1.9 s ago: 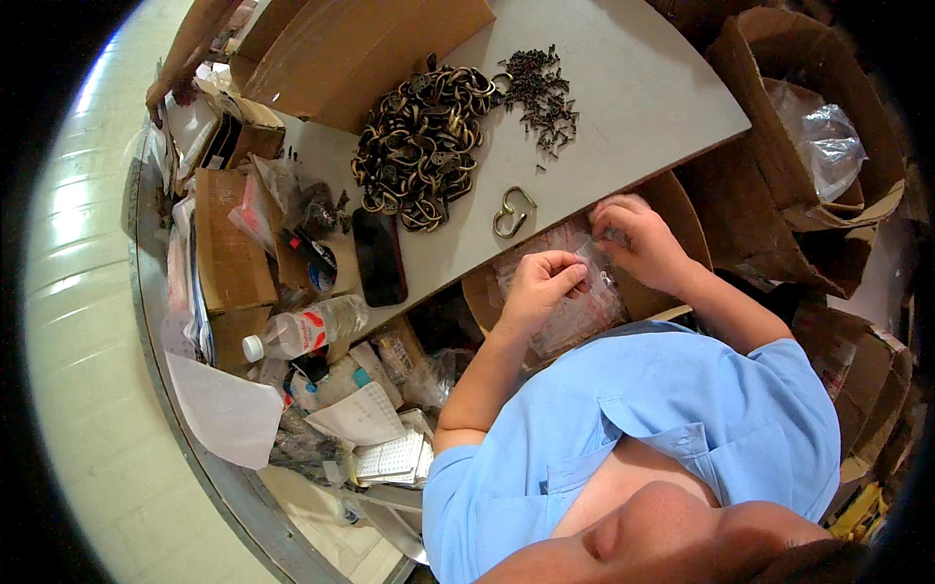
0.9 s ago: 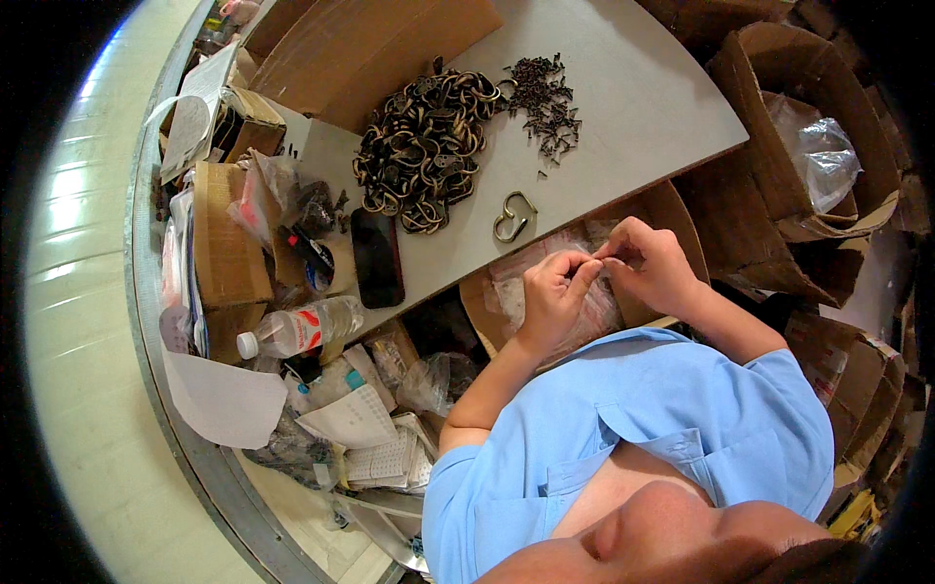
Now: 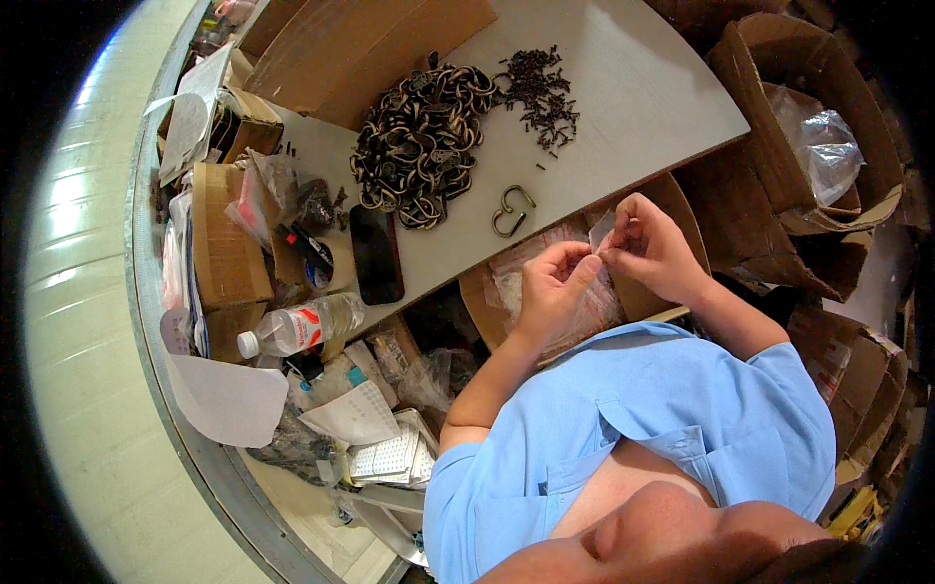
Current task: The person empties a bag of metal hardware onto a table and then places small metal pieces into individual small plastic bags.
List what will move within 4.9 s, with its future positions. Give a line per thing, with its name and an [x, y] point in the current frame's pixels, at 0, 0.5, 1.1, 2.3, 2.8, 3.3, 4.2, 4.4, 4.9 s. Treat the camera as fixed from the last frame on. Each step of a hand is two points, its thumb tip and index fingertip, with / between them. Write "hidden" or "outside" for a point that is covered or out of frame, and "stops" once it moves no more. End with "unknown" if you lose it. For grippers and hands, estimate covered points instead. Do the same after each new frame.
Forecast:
small clear plastic bag: [600, 234] [587, 223] [599, 255] [606, 234] [602, 234] [607, 242] [597, 250] stops
left hand: [595, 259]/[594, 254] [596, 244]/[590, 255] [577, 226]/[597, 249] [625, 257]/[613, 231] [627, 253]/[622, 233] [627, 262]/[619, 238] [617, 258]/[600, 210] [611, 265]/[594, 205] [583, 234]/[583, 233]
right hand: [606, 256]/[618, 233] [611, 251]/[607, 235] [629, 296]/[612, 278] [582, 143]/[583, 131] [562, 208]/[558, 192] [525, 207]/[525, 196] [598, 255]/[594, 244] [605, 261]/[596, 253] [604, 236]/[606, 223]

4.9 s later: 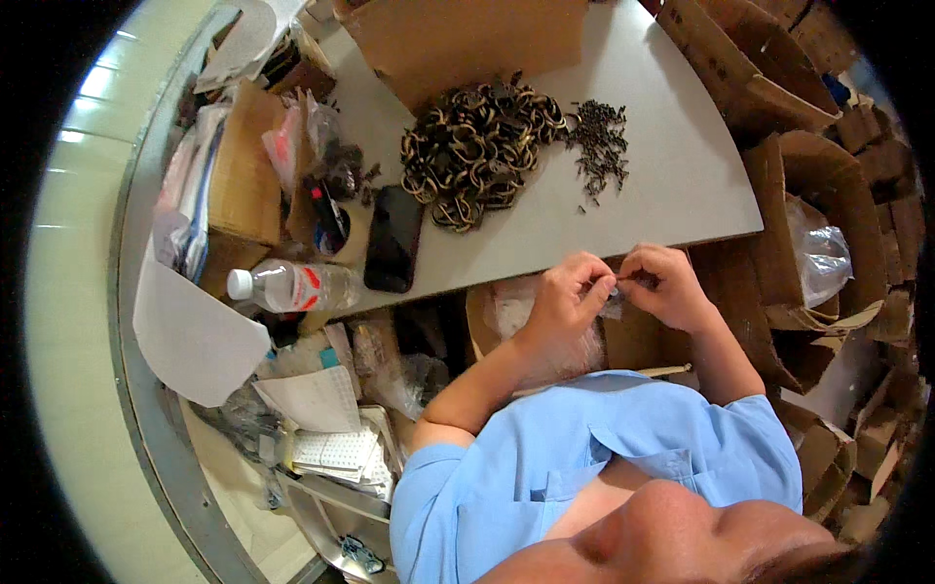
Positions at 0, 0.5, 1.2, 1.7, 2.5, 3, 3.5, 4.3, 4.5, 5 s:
small clear plastic bag: [614, 299] [546, 144] [649, 219] hidden hidden hidden hidden hidden hidden hidden
small clear plastic bag: hidden hidden hidden hidden hidden [620, 278] [607, 276] [601, 269] [611, 289] [603, 285]
left hand: [610, 280]/[607, 279] [523, 123]/[522, 135] [644, 189]/[632, 192] [501, 4]/[499, 6] [601, 310]/[601, 304] [619, 292]/[622, 292] [620, 292]/[614, 291] [602, 288]/[594, 292] [603, 272]/[597, 288] [596, 261]/[572, 269]
right hand: [625, 288]/[630, 276] [663, 253]/[671, 252] [667, 219]/[677, 212] [681, 249]/[684, 249] [653, 285]/[658, 280] [631, 306]/[627, 281] [632, 293]/[632, 276] [624, 297]/[608, 278] [625, 316]/[609, 299] [655, 317]/[624, 307]

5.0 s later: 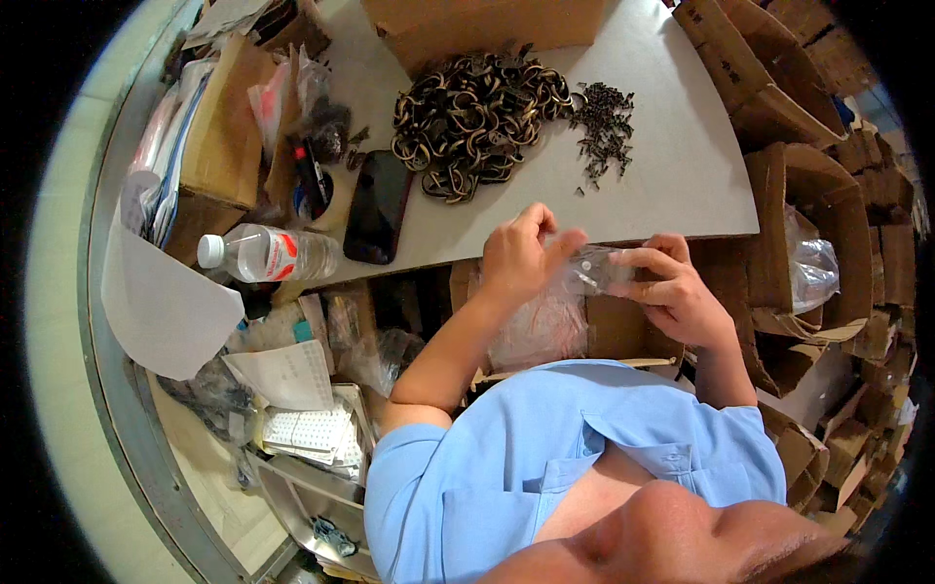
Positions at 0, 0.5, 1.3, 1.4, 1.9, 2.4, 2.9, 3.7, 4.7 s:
small clear plastic bag: [596, 270] [610, 287] [604, 270] [605, 271] [611, 268] [615, 275] [609, 273] [610, 278] [607, 265]
brass D-ring: hidden hidden hidden hidden hidden [513, 165] [534, 157] [541, 205] [564, 215]
left hand: [592, 244]/[564, 250] [622, 306]/[615, 287] [625, 298]/[616, 279] [626, 297]/[617, 278] [626, 295]/[624, 278] [625, 304]/[629, 279] [625, 301]/[620, 277] [627, 306]/[620, 282] [625, 292]/[615, 269]
right hand: [647, 307]/[617, 295] [637, 183]/[633, 165] [628, 202]/[628, 188] [629, 203]/[629, 190] [593, 215]/[588, 206] [517, 178]/[512, 158] [538, 164]/[537, 156] [562, 212]/[546, 205] [571, 229]/[571, 214]

